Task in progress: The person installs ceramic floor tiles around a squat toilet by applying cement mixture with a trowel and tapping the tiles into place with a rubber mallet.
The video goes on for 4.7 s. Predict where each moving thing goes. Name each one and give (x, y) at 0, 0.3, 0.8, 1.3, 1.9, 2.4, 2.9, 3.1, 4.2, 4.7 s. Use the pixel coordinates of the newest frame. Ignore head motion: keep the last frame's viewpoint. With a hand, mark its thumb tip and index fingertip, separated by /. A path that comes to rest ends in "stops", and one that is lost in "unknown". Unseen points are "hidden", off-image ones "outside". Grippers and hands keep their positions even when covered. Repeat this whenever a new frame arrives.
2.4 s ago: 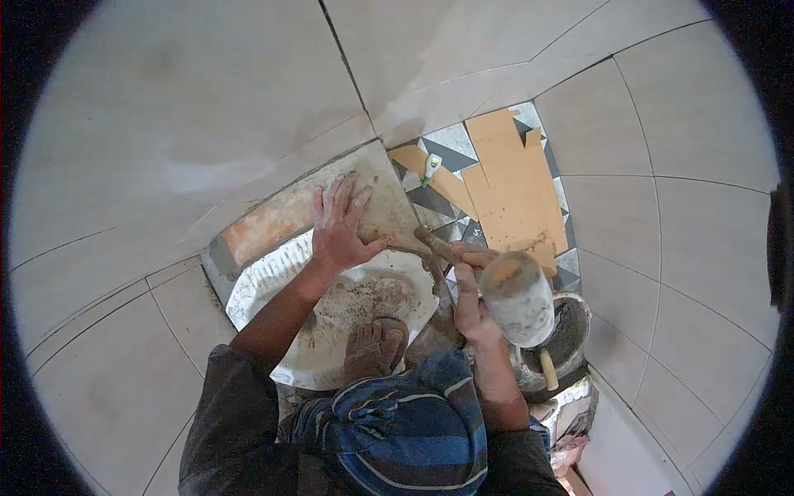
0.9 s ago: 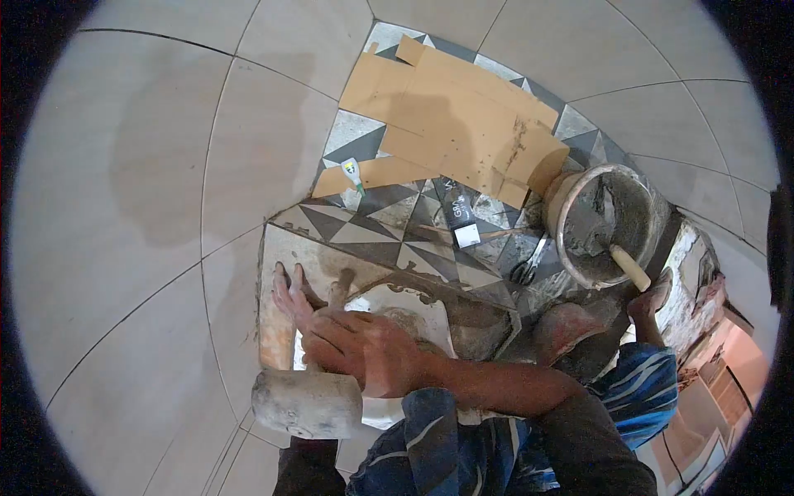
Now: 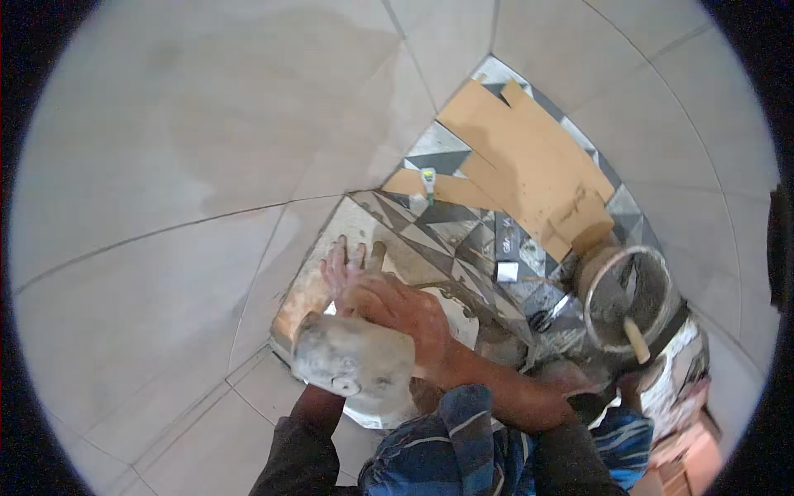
rubber mallet: (355, 347) (346, 329) (330, 340) (332, 339) (334, 310) (408, 294) (529, 224) (536, 222) (537, 232) (537, 232)
trowel with wooden handle: (629, 316) (629, 316) (629, 316) (629, 316) (629, 316) (629, 316) (629, 316) (629, 316) (631, 300) (639, 333)
left hand: (377, 270)/(364, 246) (377, 270)/(362, 244) (386, 276)/(364, 249) (368, 270)/(361, 245) (353, 260)/(326, 234) (383, 276)/(364, 246) (383, 275)/(359, 250) (382, 274)/(358, 251) (387, 276)/(367, 251) (396, 276)/(377, 251)
right hand: (358, 340)/(346, 296) (347, 322)/(335, 280) (345, 330)/(343, 296) (347, 337)/(337, 297) (332, 303)/(321, 269) (416, 296)/(412, 263) (523, 235)/(531, 231) (528, 233)/(535, 231) (623, 312)/(633, 304) (639, 367)/(639, 365)

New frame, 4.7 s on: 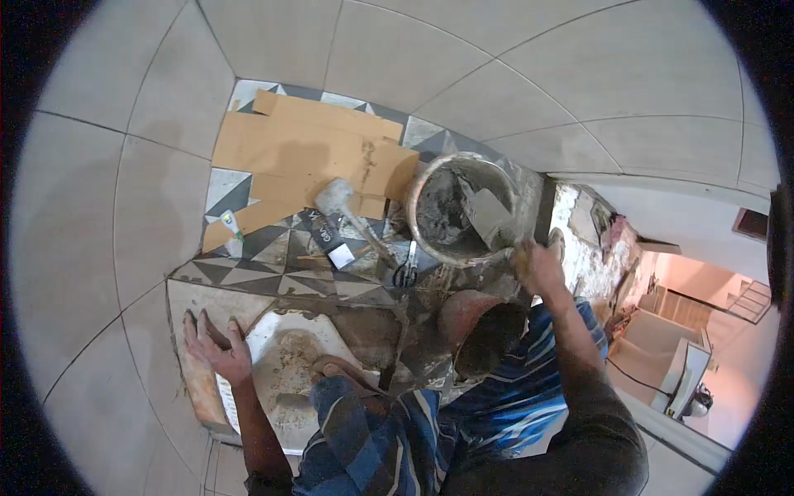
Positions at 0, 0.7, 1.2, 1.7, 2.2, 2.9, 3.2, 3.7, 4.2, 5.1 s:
trowel with wooden handle: (500, 229) (436, 277) (472, 261) (464, 298) (233, 285) (297, 292) (297, 273) (206, 279) (212, 284) (244, 275)
left hand: (231, 321)/(204, 311) (396, 218)/(423, 236) (398, 219)/(423, 243) (375, 227)/(413, 240) (218, 353)/(195, 345) (225, 354)/(196, 349) (224, 353)/(195, 349) stops
right hand: (519, 258)/(520, 256) (435, 326)/(450, 317) (442, 301)/(456, 294) (455, 338)/(453, 329) (271, 306)/(260, 276) (340, 302)/(319, 278) (349, 318)/(328, 291) (243, 317)/(238, 289) (255, 324)/(245, 295) (298, 316)/(285, 294)

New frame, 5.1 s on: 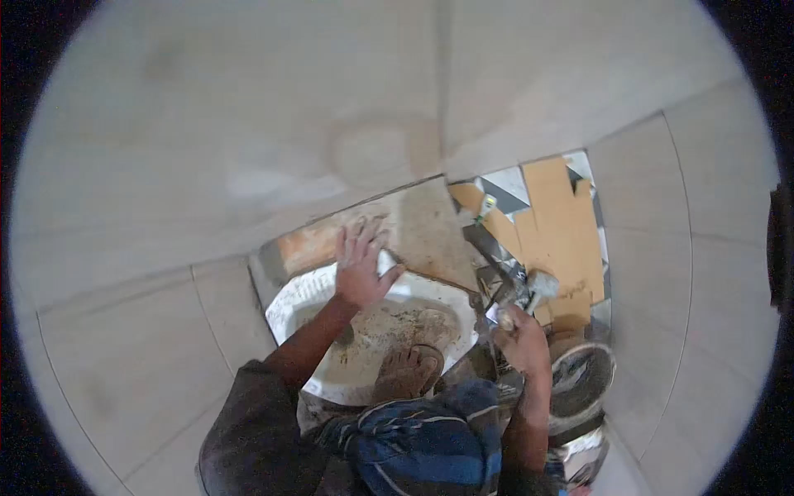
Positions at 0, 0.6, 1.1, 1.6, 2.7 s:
trowel with wooden handle: (502, 264) (500, 288) (506, 263) (538, 284) (572, 384)
left hand: (400, 267)/(386, 233) (279, 286)/(264, 277) (275, 281)/(263, 275) (413, 292)/(393, 259) (502, 339)/(509, 300)
right hand: (496, 327)/(503, 306) (511, 350)/(515, 320) (495, 331)/(505, 303) (510, 343)/(522, 325) (559, 417)/(569, 415)

